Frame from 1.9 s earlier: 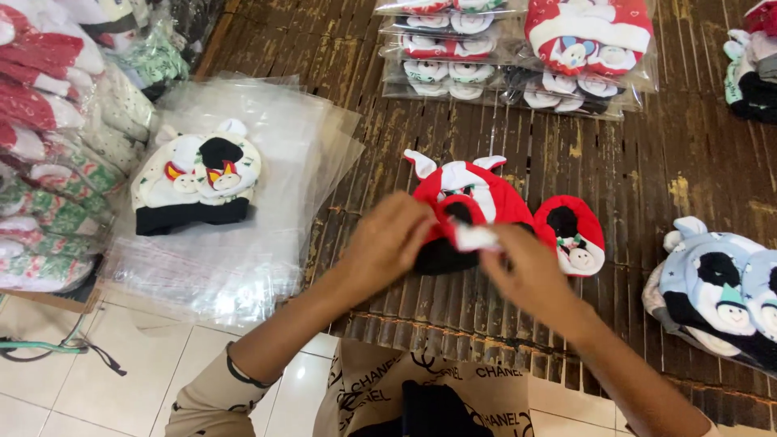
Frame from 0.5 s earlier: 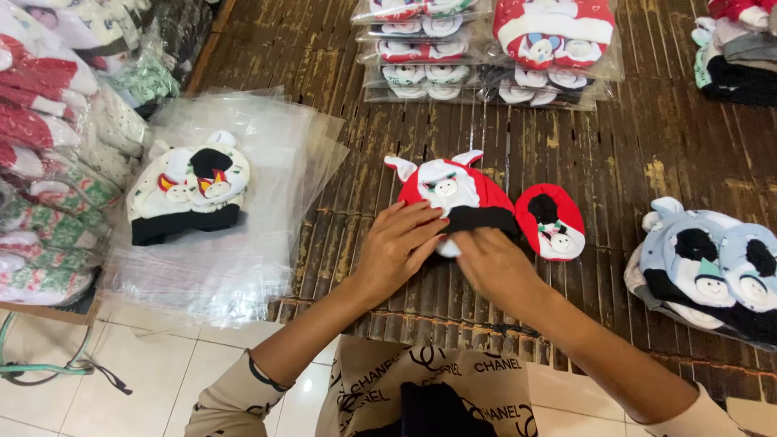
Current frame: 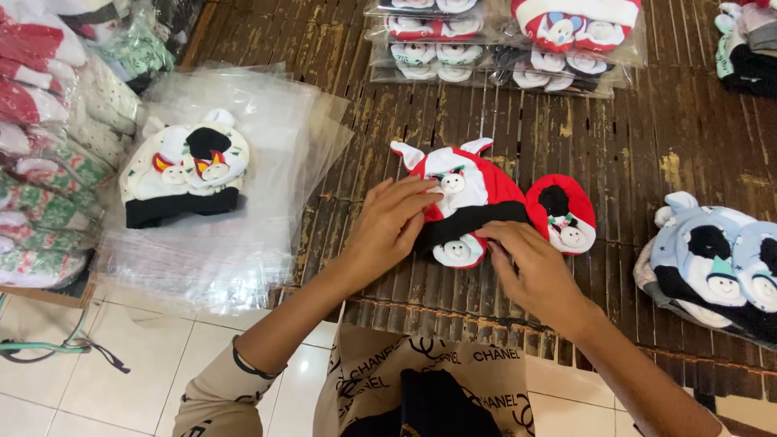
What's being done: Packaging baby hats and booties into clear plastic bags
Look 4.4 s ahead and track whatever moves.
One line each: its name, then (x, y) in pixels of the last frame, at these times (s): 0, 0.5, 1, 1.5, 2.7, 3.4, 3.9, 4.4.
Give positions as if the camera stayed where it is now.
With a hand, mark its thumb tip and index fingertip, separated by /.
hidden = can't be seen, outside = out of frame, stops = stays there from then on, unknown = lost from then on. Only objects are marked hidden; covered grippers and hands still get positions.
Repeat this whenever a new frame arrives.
red baby bootie with snowman face: (561, 214) (561, 214) (561, 214) (561, 209) (507, 225) (504, 240) (505, 245) (500, 250)
left hand: (420, 214)/(440, 200) (442, 224)/(457, 200) (433, 219)/(459, 198) (460, 233)/(471, 207) (483, 213)/(484, 209) (475, 230)/(495, 208) (461, 234)/(490, 215) (443, 271)/(442, 255)
right hand: (495, 248)/(479, 232) (467, 262)/(470, 231) (459, 279)/(451, 253) (554, 250)/(560, 210) (499, 241)/(487, 227) (521, 257)/(516, 236) (514, 264)/(511, 258) (507, 239)/(495, 222)

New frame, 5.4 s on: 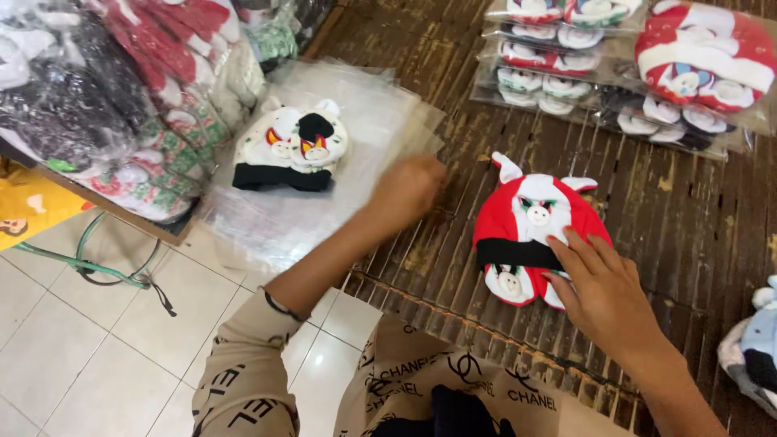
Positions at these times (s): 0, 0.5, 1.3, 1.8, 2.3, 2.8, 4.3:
red and white baby hat with black brim: (540, 222) (547, 223) (547, 223) (547, 223) (556, 231) (617, 304) (630, 305)
red baby bootie with snowman face: (511, 282) (511, 282) (511, 282) (511, 282) (518, 286) (621, 373) (690, 401)
red baby bootie with snowman face: (557, 289) (571, 294) (571, 294) (571, 294) (583, 298) (681, 363) hidden
clear plastic bag: hidden (382, 184) (419, 166) (502, 167) (512, 158) (549, 211) (551, 195)
left hand: (427, 186)/(430, 183) (386, 158)/(383, 161) (387, 162)/(393, 146) (480, 226)/(484, 226) (525, 179)/(519, 178) (607, 301)/(609, 289) (576, 250)/(584, 253)
right hand: (550, 282)/(553, 239) (471, 200)/(471, 197) (452, 124)/(445, 132) (599, 180)/(598, 193) (587, 250)/(606, 239) (679, 310)/(700, 279) (671, 381)/(675, 325)

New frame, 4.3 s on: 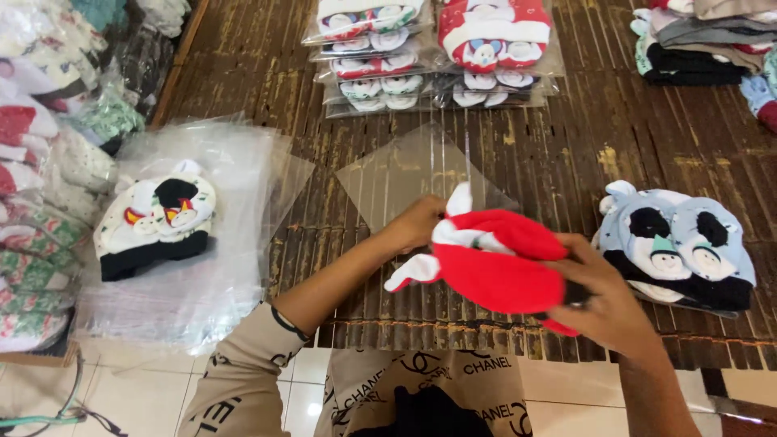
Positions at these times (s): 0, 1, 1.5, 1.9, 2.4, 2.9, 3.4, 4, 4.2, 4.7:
red and white baby hat with black brim: (498, 261) (505, 238) (479, 251) (471, 241) (473, 252) (480, 252) (476, 247) (488, 239) (491, 243) (486, 222)
red baby bootie with snowman face: (559, 325) (531, 311) (519, 303) (510, 298) (505, 307) (501, 316) (485, 322) (461, 306) (468, 311) (470, 286)
red baby bootie with snowman face: hidden (558, 287) (537, 281) (521, 276) (517, 297) (530, 289) (523, 297) (511, 308) (516, 314) (517, 281)
clear plastic bag: (413, 188) (402, 180) (398, 184) (402, 180) (416, 208) (424, 215) (449, 192) (494, 197) (502, 197) (490, 185)
left hand: (450, 229)/(458, 229) (447, 198)/(461, 187) (444, 203)/(457, 183) (442, 206)/(458, 189) (479, 250)/(503, 227) (475, 260)/(480, 213) (492, 308)/(504, 242) (431, 297)/(456, 261) (453, 306)/(462, 272) (441, 279)/(458, 256)
right hand: (540, 314)/(526, 265) (527, 282)/(532, 246) (503, 305)/(487, 269) (491, 282)/(487, 249) (489, 296)/(489, 263) (533, 261)/(555, 231) (519, 278)/(555, 230) (527, 294)/(530, 255) (540, 297)/(529, 273) (539, 296)/(533, 270)

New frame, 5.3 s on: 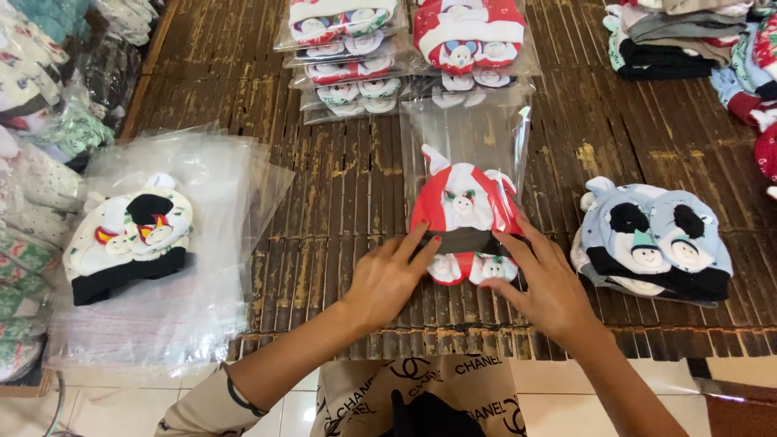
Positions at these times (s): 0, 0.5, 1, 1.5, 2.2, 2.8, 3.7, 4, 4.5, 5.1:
red and white baby hat with black brim: (466, 209) (467, 182) (470, 199) (468, 185) (475, 229) (469, 200) (471, 208) (463, 215) (469, 200) (451, 210)
red baby bootie with snowman face: (449, 267) (454, 235) hidden hidden hidden (450, 255) (462, 262) (449, 274) (452, 238) (439, 266)
red baby bootie with snowman face: (492, 268) (496, 234) (511, 249) (512, 228) (515, 237) (518, 247) (509, 256) (497, 269) (511, 235) (486, 261)
clear plastic bag: (466, 180) (467, 175) (466, 190) (465, 185) (475, 232) (474, 220) (476, 235) (466, 247) (470, 225) (453, 222)
left hand: (419, 265)/(433, 238) (424, 237)/(434, 222) (477, 248)/(493, 214) (487, 266)/(511, 228) (496, 308)/(513, 282) (518, 291)/(533, 269) (414, 259)/(414, 259) (396, 267)/(395, 269) (390, 240)/(393, 239) (390, 264)/(394, 254)
right hand: (489, 284)/(495, 233) (505, 246)/(510, 229) (464, 295)/(478, 251) (474, 274)/(476, 246) (485, 315)/(483, 317) unknown

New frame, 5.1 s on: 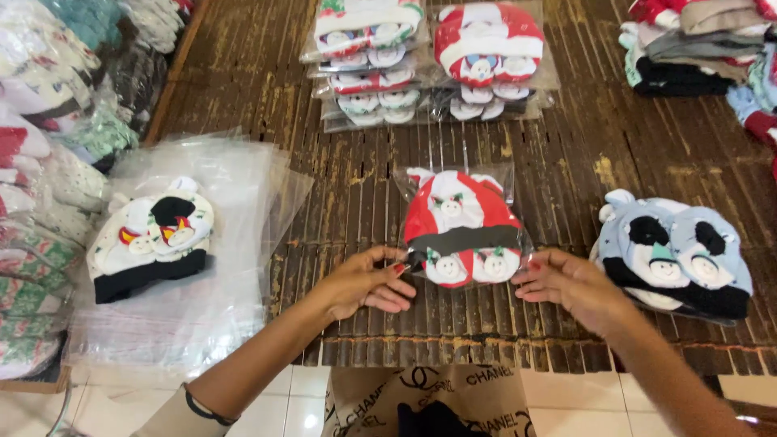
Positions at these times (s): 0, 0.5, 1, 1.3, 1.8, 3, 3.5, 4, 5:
red and white baby hat with black brim: (461, 214) (463, 213) (461, 215) (464, 207) (551, 33) outside outside outside (489, 6)
red baby bootie with snowman face: (448, 268) (447, 262) (450, 270) (452, 264) (517, 109) hidden hidden hidden (473, 40)
red baby bootie with snowman face: (495, 265) (496, 263) (499, 266) (500, 261) (569, 114) (519, 33) (503, 39) (508, 40) (519, 41)
clear plastic bag: (463, 226) (464, 222) (460, 227) (465, 218) (559, 28) outside outside outside (494, 29)
light blue baby hat with black brim: (675, 257) (675, 257) (675, 257) (675, 257) (675, 257) (675, 257) (675, 257) (675, 257) (663, 207)
left hand: (400, 265)/(404, 256) (403, 252)/(399, 258) (409, 243)/(399, 247) (419, 236)/(410, 236) (482, 79)/(475, 74) (480, 31)/(497, 10) (477, 36)/(490, 6) (477, 45)/(495, 11) (463, 333)/(483, 319)
right hand: (536, 264)/(525, 265) (538, 266)/(531, 271) (530, 229)/(530, 234) (516, 230)/(519, 226) (608, 89)/(617, 71) (555, 20)/(565, 6) (509, 74)/(502, 9) (505, 67)/(500, 15) (719, 238)/(721, 231)

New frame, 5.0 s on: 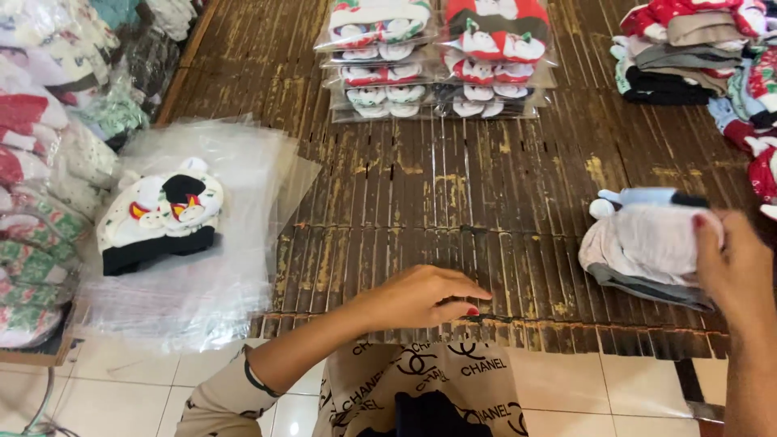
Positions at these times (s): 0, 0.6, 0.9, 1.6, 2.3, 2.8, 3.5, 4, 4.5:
light blue baby hat with black brim: (656, 200) (513, 243) (475, 219) (439, 222) (437, 223) (442, 223) (442, 184) (456, 196) (446, 201)
light blue baby bootie with black opening: hidden (473, 238) (452, 230) (419, 228) (416, 222) (515, 228) (510, 210) stops
light blue baby bootie with black opening: hidden (540, 233) (500, 220) (461, 215) (460, 218) (553, 229) (552, 216) stops
pale pink baby bootie: (662, 239) (482, 286) (449, 271) (427, 271) (427, 271) (427, 271) (427, 271) (425, 242) (645, 208)
left hand: (470, 309)/(488, 297) (472, 239)/(459, 223) (446, 234)/(430, 190) (403, 213)/(403, 188) (416, 235)/(420, 231) (419, 263)/(423, 247) (414, 195)/(415, 194) (427, 208)/(429, 210) (414, 233)/(415, 238)
right hand: (704, 230)/(706, 224) (474, 291)/(480, 256) (489, 278)/(492, 238) (451, 254)/(440, 227) (443, 245)/(445, 229) (543, 263)/(538, 239) (525, 239)/(526, 218) (430, 267)/(419, 250) (659, 238)/(672, 225)

